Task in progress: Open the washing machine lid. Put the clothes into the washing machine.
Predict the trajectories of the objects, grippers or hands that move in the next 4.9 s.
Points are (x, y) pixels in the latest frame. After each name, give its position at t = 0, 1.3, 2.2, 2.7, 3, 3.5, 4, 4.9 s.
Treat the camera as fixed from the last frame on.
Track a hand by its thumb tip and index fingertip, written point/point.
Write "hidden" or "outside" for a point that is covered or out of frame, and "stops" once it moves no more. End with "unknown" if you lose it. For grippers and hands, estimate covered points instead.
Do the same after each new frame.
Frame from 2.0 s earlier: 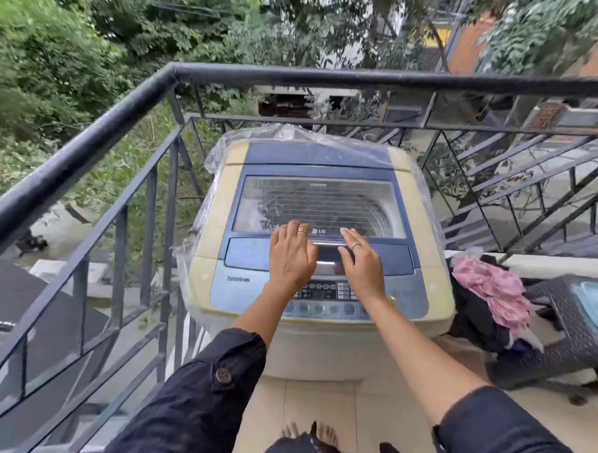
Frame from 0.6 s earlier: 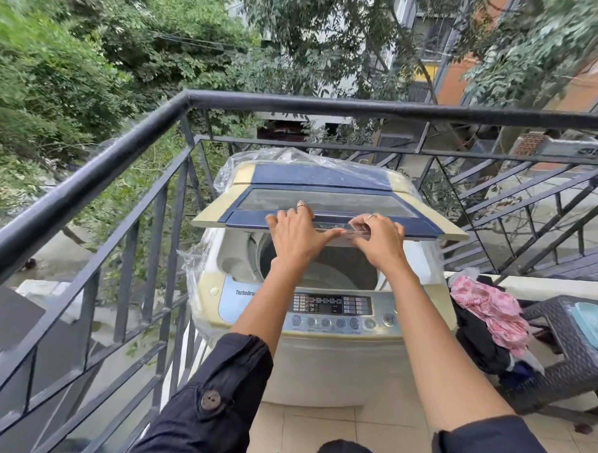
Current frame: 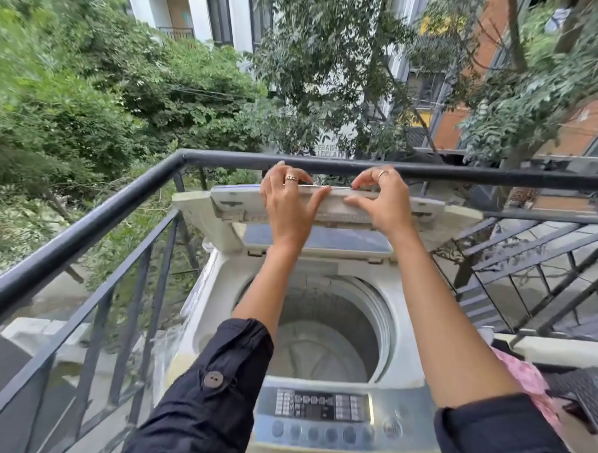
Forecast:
washing machine lid with window: (322, 230) (324, 199) (317, 204) stops
left hand: (330, 184)/(306, 183) (310, 159)/(296, 137) (326, 189)/(317, 176) (403, 247)/(405, 248) (488, 280)/(487, 290) (555, 306)/(540, 308) (527, 339)/(493, 323) (511, 354)/(510, 358)
right hand: (338, 199)/(349, 187) (363, 169)/(364, 137) (373, 198)/(387, 171) (431, 247)/(432, 247) (510, 283)/(512, 288) (583, 321)/(583, 324) (562, 366)/(564, 370) (540, 373)/(538, 375)

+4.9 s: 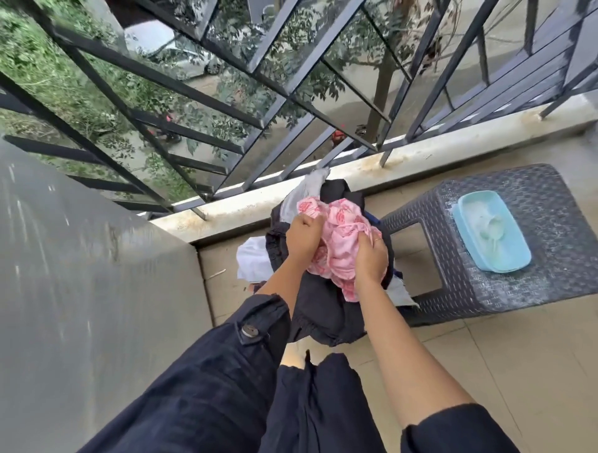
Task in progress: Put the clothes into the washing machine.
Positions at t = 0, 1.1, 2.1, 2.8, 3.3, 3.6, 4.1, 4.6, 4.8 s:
pink patterned garment: (338, 243) hidden outside outside stops
black trousers with white pocket lining: (325, 304) (325, 304) (325, 304) (325, 304) (325, 304) (325, 304) (325, 304) (327, 261) (331, 253)

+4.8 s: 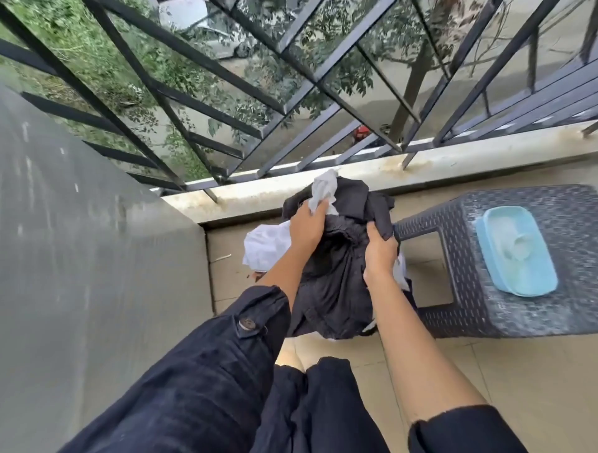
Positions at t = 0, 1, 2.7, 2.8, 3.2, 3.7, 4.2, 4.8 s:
black trousers with white pocket lining: (341, 252) hidden hidden outside outside outside stops

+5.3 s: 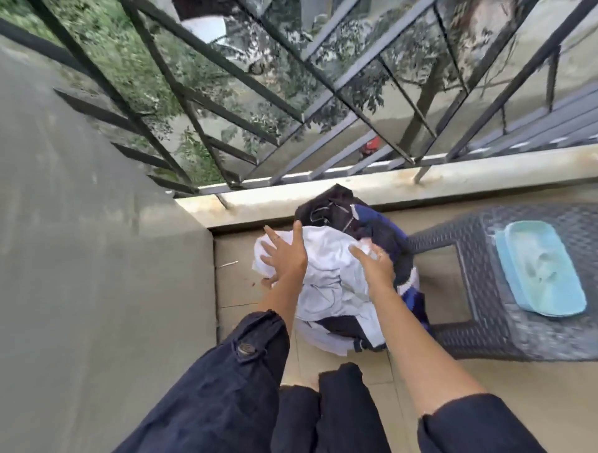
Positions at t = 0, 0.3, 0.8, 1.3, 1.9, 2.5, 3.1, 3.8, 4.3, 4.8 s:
white garment: (327, 273) (322, 268) (328, 255) (373, 244) (364, 109) (359, 41) hidden hidden outside outside
left hand: (296, 222)/(265, 228) (307, 253)/(277, 244) (291, 242)/(286, 248) (346, 176)/(338, 208) outside/(305, 100) outside unknown
right hand: (348, 246)/(365, 244) (331, 262)/(367, 254) (359, 254)/(359, 247) (404, 186)/(405, 209) outside/(457, 34) unknown

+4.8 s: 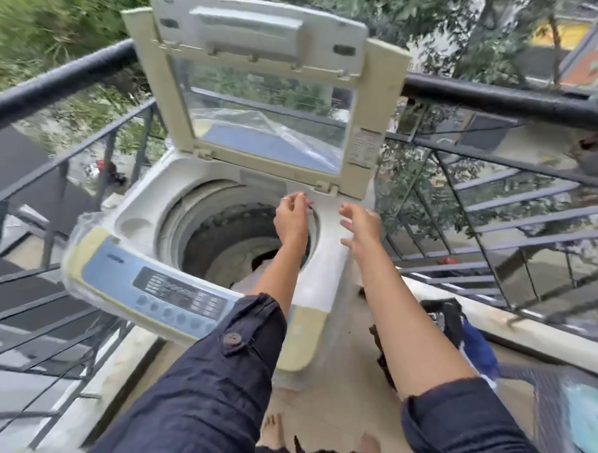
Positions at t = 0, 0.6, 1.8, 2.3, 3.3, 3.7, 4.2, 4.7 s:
black shirt with white print: (437, 327) (437, 327) (429, 343) (478, 328) (391, 217) (281, 203) (256, 234) (262, 272)
left hand: (301, 197)/(308, 196) (440, 278)/(442, 281) (419, 320)/(413, 322) (464, 293)/(457, 294) (360, 174)/(355, 188) (255, 164)/(258, 175) (237, 200)/(232, 204) (254, 196)/(252, 198)
right hand: (339, 207)/(338, 211) (476, 284)/(478, 289) (441, 330)/(437, 331) (505, 302)/(489, 313) (408, 166)/(399, 189) (298, 161)/(297, 176) (268, 225)/(270, 225) (284, 214)/(282, 211)

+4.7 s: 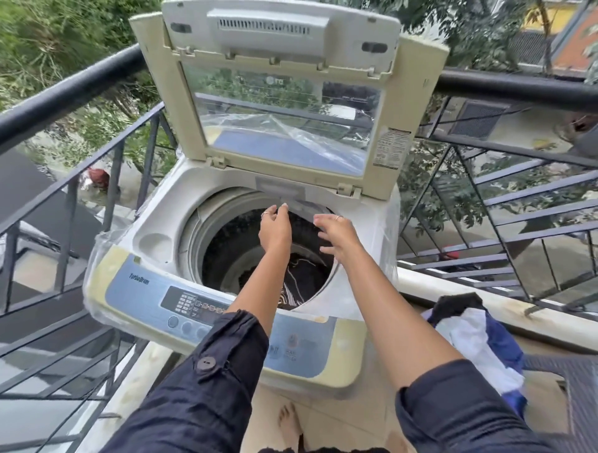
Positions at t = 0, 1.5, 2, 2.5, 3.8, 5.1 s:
white towel: (475, 346) (475, 346) (460, 346) (485, 337) (566, 272) (262, 213)
left hand: (282, 205)/(278, 206) (482, 318)/(460, 308) (454, 336)/(437, 326) (479, 319)/(463, 318) (558, 216)/(506, 223) (252, 164)/(251, 183)
right hand: (313, 222)/(310, 218) (500, 340)/(504, 339) (461, 346)/(473, 352) (502, 333)/(501, 340) outside/(568, 237) (283, 179)/(285, 185)

